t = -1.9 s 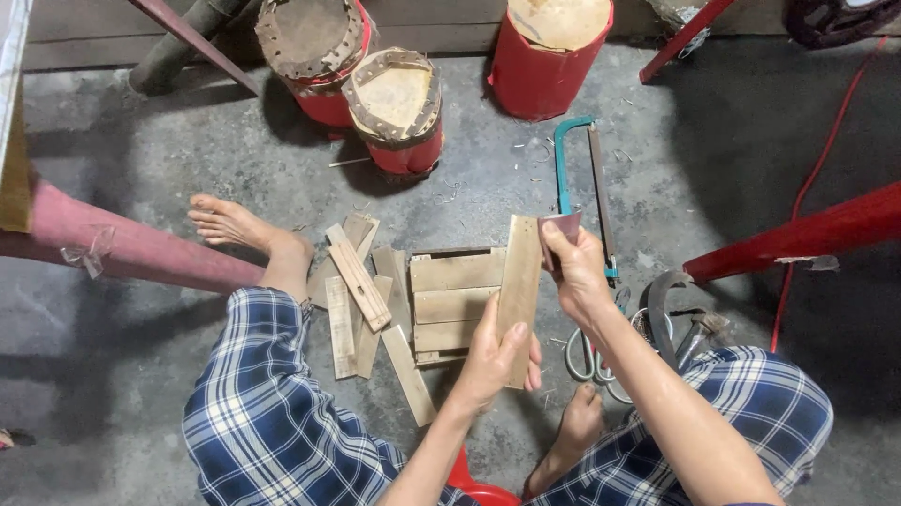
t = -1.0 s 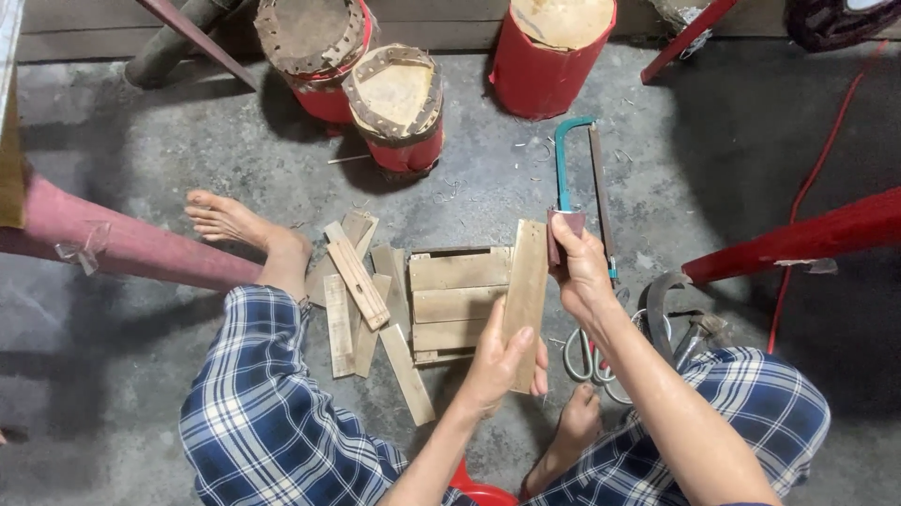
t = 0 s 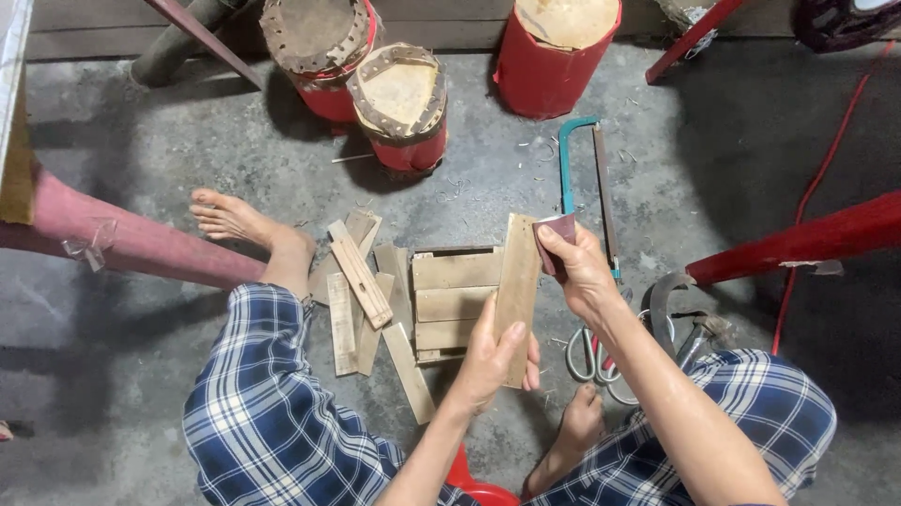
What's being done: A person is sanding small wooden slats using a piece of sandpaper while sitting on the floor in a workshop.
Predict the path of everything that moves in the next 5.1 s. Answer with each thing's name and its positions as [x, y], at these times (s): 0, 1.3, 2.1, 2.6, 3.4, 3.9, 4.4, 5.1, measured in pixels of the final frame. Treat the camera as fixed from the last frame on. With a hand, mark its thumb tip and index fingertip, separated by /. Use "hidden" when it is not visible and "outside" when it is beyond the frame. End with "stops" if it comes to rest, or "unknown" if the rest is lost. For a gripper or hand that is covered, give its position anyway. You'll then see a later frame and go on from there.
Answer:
flat wooden slat: [517, 299] [516, 300] [510, 298] [507, 298] [503, 296] [512, 302] [509, 301] [494, 295]
folded maroon sandpaper: [555, 239] [554, 231] [549, 231] [542, 238] [543, 237] [553, 229] [548, 233] [517, 260]
left hand: [518, 321]/[508, 280] [519, 319]/[505, 276] [512, 319]/[503, 279] [510, 319]/[503, 278] [508, 316]/[495, 275] [517, 322]/[501, 280] [513, 321]/[501, 278] [485, 296]/[486, 274]
right hand: [535, 223]/[545, 236] [539, 210]/[542, 227] [537, 213]/[538, 229] [524, 224]/[536, 234] [525, 223]/[536, 234] [538, 212]/[542, 225] [532, 217]/[538, 230] [493, 257]/[507, 264]

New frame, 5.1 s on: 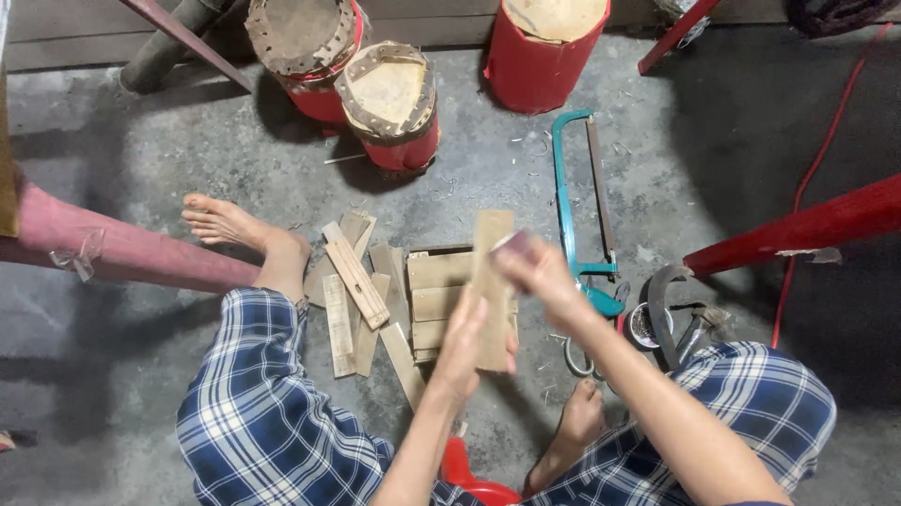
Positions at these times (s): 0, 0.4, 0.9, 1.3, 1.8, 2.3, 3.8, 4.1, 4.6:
flat wooden slat: [491, 291] [494, 293] [479, 285] [490, 289] [501, 297] [502, 298] [507, 300] [505, 301] [500, 298]
folded maroon sandpaper: [514, 256] [519, 255] [497, 275] [514, 263] [534, 239] [535, 241] [550, 229] [546, 230] [533, 242]
left hand: [482, 292]/[483, 270] [486, 296]/[488, 272] [467, 288]/[476, 265] [481, 295]/[493, 273] [494, 305]/[502, 276] stops
right hand: [489, 253]/[504, 260] [497, 249]/[511, 254] [482, 278]/[494, 281] [496, 258]/[508, 262] [522, 229]/[532, 236] [516, 232]/[528, 240] [535, 215]/[540, 222] [532, 216]/[537, 221] [521, 232]/[528, 238]

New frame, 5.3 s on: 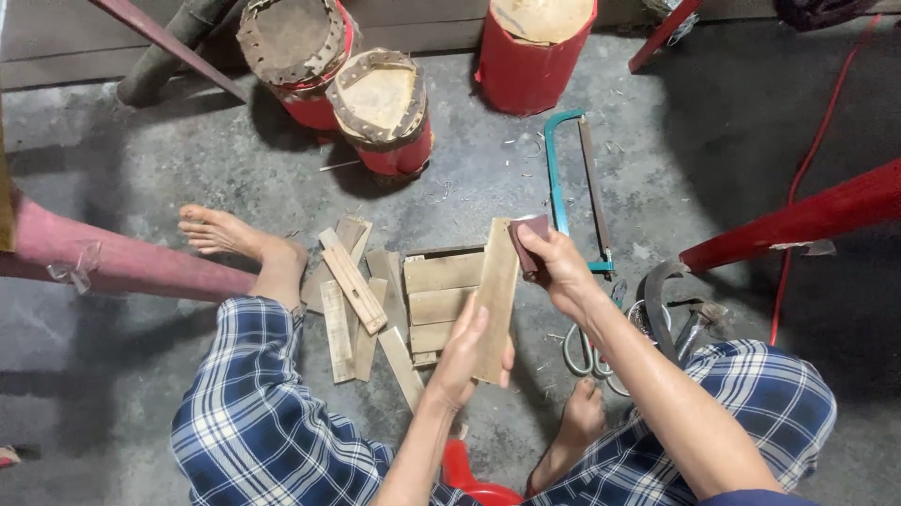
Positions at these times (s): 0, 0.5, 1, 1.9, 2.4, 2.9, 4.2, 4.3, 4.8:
flat wooden slat: [496, 301] [497, 299] [495, 298] [462, 277] [452, 276] [455, 274] [482, 288] [504, 301] [509, 303]
folded maroon sandpaper: [529, 240] [532, 236] [529, 239] [485, 298] [482, 312] [482, 302] [503, 267] [535, 233] [539, 234]
left hand: [481, 305]/[496, 283] [480, 304]/[498, 283] [482, 305]/[496, 281] [444, 278]/[438, 270] [444, 282]/[431, 262] [447, 284]/[434, 258] [469, 296]/[460, 269] [494, 307]/[483, 278] [495, 311]/[488, 281]
right hand: [515, 226]/[521, 234] [517, 221]/[520, 227] [513, 225]/[520, 232] [465, 303]/[474, 309] [461, 331]/[474, 327] [466, 315]/[474, 314] [481, 271]/[496, 272] [517, 224]/[529, 233] [524, 223]/[536, 234]

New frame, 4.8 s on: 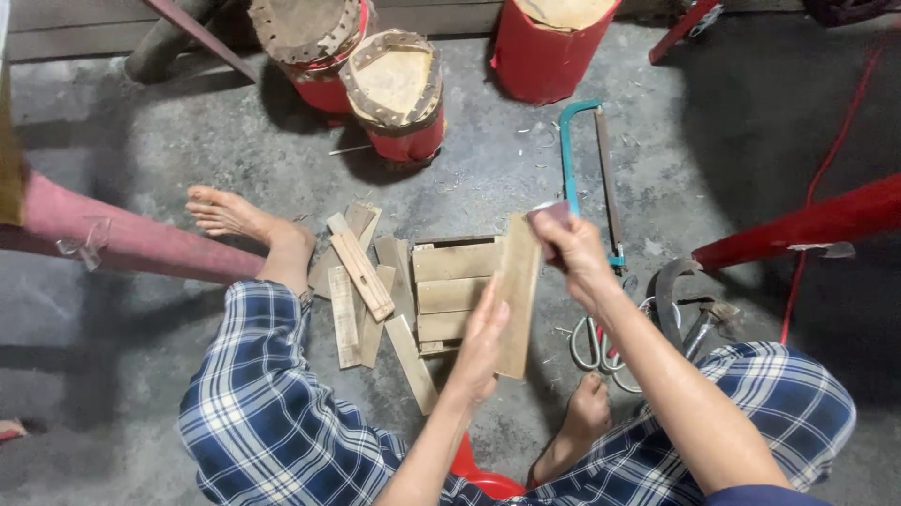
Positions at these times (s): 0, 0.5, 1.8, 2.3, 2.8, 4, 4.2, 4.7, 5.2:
folded maroon sandpaper: [549, 226] [547, 225] [542, 229] [536, 233] [545, 227] [575, 206] [569, 208] [542, 222] [550, 215]
left hand: [502, 303]/[495, 272] [503, 304]/[495, 272] [498, 298]/[490, 268] [501, 312]/[496, 280] [500, 319]/[500, 290] [495, 311]/[503, 278] [472, 299]/[513, 292] [492, 293]/[520, 283] [497, 294]/[527, 282]
right hand: [534, 214]/[546, 226] [534, 213]/[547, 227] [526, 219]/[537, 228] [526, 229]/[516, 232] [532, 225]/[526, 225] [572, 196]/[567, 200] [568, 198]/[562, 203] [529, 225]/[541, 235] [535, 218]/[542, 219]

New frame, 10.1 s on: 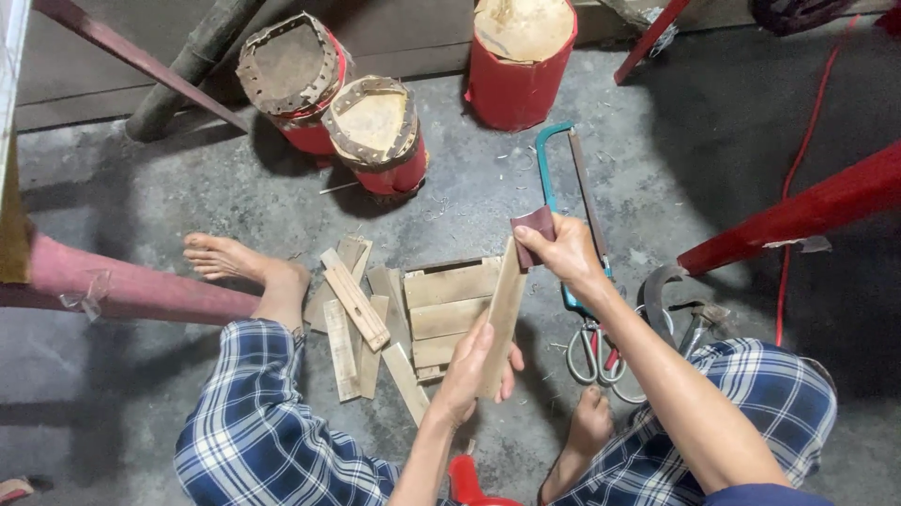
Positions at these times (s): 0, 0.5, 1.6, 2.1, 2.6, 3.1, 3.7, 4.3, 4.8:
flat wooden slat: [503, 318] [503, 319] [469, 300] [479, 344] stops
folded maroon sandpaper: [532, 235] [529, 237] [507, 281] [514, 257] [506, 257] [501, 266] [506, 256] [499, 275] [498, 271]
left hand: [489, 322]/[509, 296] [498, 328]/[511, 307] [481, 311]/[485, 301] [471, 311]/[463, 279] [475, 313]/[453, 273] [474, 315]/[449, 271] [478, 315]/[454, 272] [464, 312]/[443, 275] [470, 310]/[449, 269]
right hand: [522, 234]/[527, 243] [517, 237]/[522, 233] [501, 276]/[499, 277] [506, 250]/[511, 250] [486, 258]/[499, 259] [481, 267]/[492, 264] [489, 254]/[497, 255] [481, 275]/[493, 275] [482, 272]/[491, 271]

